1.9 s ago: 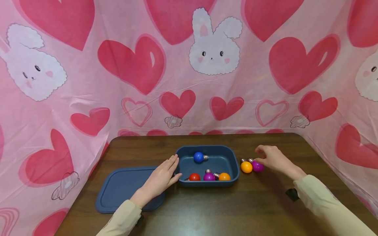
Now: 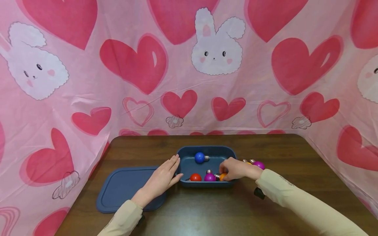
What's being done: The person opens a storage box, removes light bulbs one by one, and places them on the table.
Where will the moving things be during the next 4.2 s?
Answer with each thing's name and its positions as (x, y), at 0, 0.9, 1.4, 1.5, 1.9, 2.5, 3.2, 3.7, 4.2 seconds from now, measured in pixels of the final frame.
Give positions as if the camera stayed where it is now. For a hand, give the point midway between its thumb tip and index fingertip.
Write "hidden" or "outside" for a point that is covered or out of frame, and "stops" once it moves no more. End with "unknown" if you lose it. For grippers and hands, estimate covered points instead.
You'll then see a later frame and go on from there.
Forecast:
orange light bulb: (223, 177) (231, 164) (242, 156) (246, 155) (258, 156) (269, 159) (270, 165) stops
right hand: (222, 179) (229, 165) (242, 156) (245, 155) (258, 155) (268, 158) (270, 164) stops

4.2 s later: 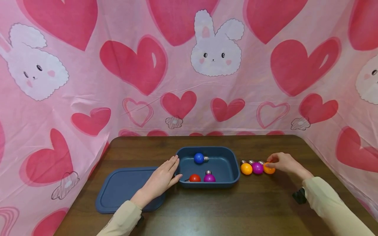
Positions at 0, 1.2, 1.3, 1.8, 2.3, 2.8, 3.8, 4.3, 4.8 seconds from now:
right hand: (269, 166) (268, 160) (266, 159) (251, 153) (228, 152) (212, 155) (199, 159) (198, 160) (198, 166)

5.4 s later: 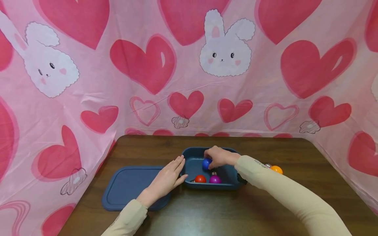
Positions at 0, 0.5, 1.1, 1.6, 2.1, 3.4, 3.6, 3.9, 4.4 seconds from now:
blue light bulb: (207, 163) (220, 153) (246, 144) (264, 149) (276, 155) (281, 164) stops
right hand: (206, 165) (220, 155) (247, 146) (265, 150) (279, 156) (286, 166) stops

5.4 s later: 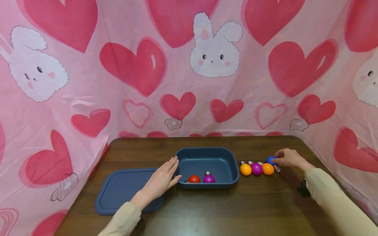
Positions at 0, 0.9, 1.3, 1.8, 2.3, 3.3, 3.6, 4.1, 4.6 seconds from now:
right hand: (277, 162) (277, 161) (274, 155) (260, 152) (244, 157) (219, 173) (213, 178) (209, 179) (205, 180)

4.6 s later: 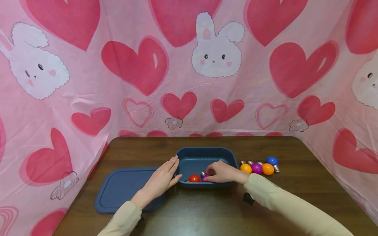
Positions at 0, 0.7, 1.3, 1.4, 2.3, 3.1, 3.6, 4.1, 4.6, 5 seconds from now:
purple light bulb: (206, 178) (206, 178) (213, 174) (215, 174) (239, 159) (271, 156) (284, 159) (289, 167) (287, 171) (287, 171)
right hand: (205, 179) (205, 180) (212, 175) (213, 175) (239, 159) (272, 155) (286, 159) (291, 168) (288, 172) (288, 171)

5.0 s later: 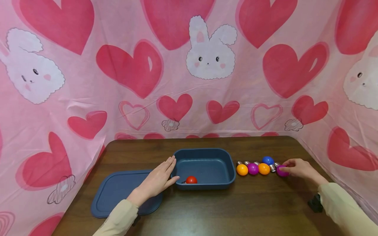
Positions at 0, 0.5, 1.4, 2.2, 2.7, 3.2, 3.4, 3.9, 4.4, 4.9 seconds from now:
right hand: (284, 171) (285, 169) (279, 160) (250, 158) (221, 167) (204, 175) (199, 177) (192, 180) stops

